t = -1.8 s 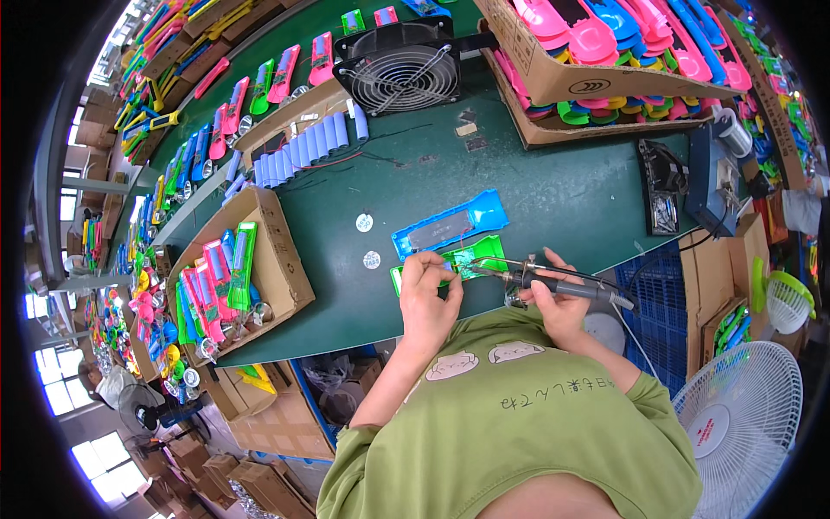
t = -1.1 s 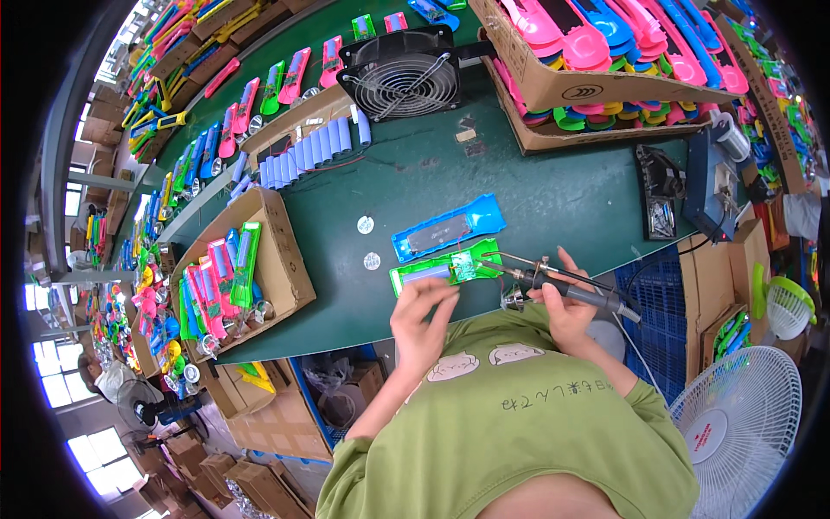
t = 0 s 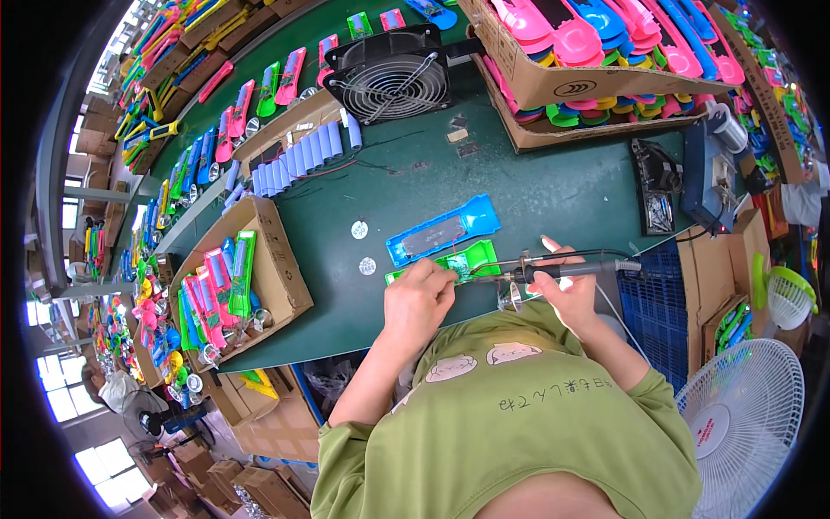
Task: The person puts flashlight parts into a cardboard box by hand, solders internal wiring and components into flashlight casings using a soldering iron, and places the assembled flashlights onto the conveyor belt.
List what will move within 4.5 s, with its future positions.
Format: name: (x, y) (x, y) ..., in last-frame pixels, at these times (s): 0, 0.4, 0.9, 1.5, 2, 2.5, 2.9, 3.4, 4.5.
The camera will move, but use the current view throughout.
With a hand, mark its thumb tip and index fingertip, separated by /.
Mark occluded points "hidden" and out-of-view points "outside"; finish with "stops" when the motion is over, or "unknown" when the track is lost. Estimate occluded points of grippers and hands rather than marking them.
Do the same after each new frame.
soldering iron: (558, 271) (555, 269) (573, 270) (592, 266) (624, 236) (621, 245) (615, 241) (508, 236) (528, 278)
blue flashlight casing with solar panel: (444, 231) (444, 231) (444, 231) (442, 231) (433, 200) outside (443, 233) stops
green flashlight casing with wired circuit board and reflector: (453, 265) (453, 264) (454, 266) (447, 266) (452, 227) outside (450, 261) (442, 283) (445, 276)
left hand: (448, 283)/(451, 278) (447, 282)/(450, 277) (451, 283)/(453, 277) (393, 257)/(394, 238) (412, 263)/(376, 246) (363, 8)/outside (411, 283)/(385, 257) (382, 262)/(382, 253) (455, 295)/(452, 290)
right hand: (533, 278)/(537, 262) (528, 275)/(535, 259) (549, 273)/(553, 260) (576, 259)/(584, 247) (610, 230)/(619, 216) (609, 236)/(618, 224) (604, 236)/(617, 225) (493, 247)/(493, 218) (508, 282)/(515, 259)

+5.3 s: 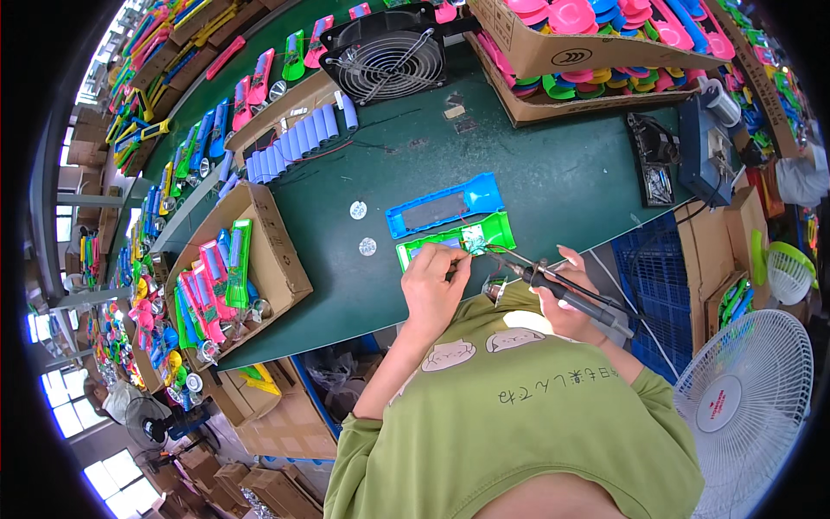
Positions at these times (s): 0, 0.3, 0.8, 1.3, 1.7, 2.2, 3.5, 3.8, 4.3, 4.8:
soldering iron: (560, 291) (559, 290) (563, 291) (590, 271) (607, 253) (625, 235) (615, 231) (618, 219) (614, 217) (613, 210)
blue flashlight casing with solar panel: (445, 206) (445, 206) (445, 206) (443, 206) (445, 229) (383, 65) outside stops
green flashlight casing with wired circuit board and reflector: (456, 243) (455, 242) (455, 243) (455, 243) (462, 242) (425, 93) outside stops
pink flashlight casing with battery: (445, 12) (445, 12) (445, 12) (445, 12) (445, 12) (445, 12) hidden outside (364, 9) (310, 33)
right hand: (535, 292)/(547, 274) (534, 293)/(543, 276) (536, 292)/(546, 275) (566, 266)/(577, 254) (590, 246)/(599, 237) (609, 225)/(615, 216) (609, 220)/(609, 215) (609, 209)/(615, 197) stops

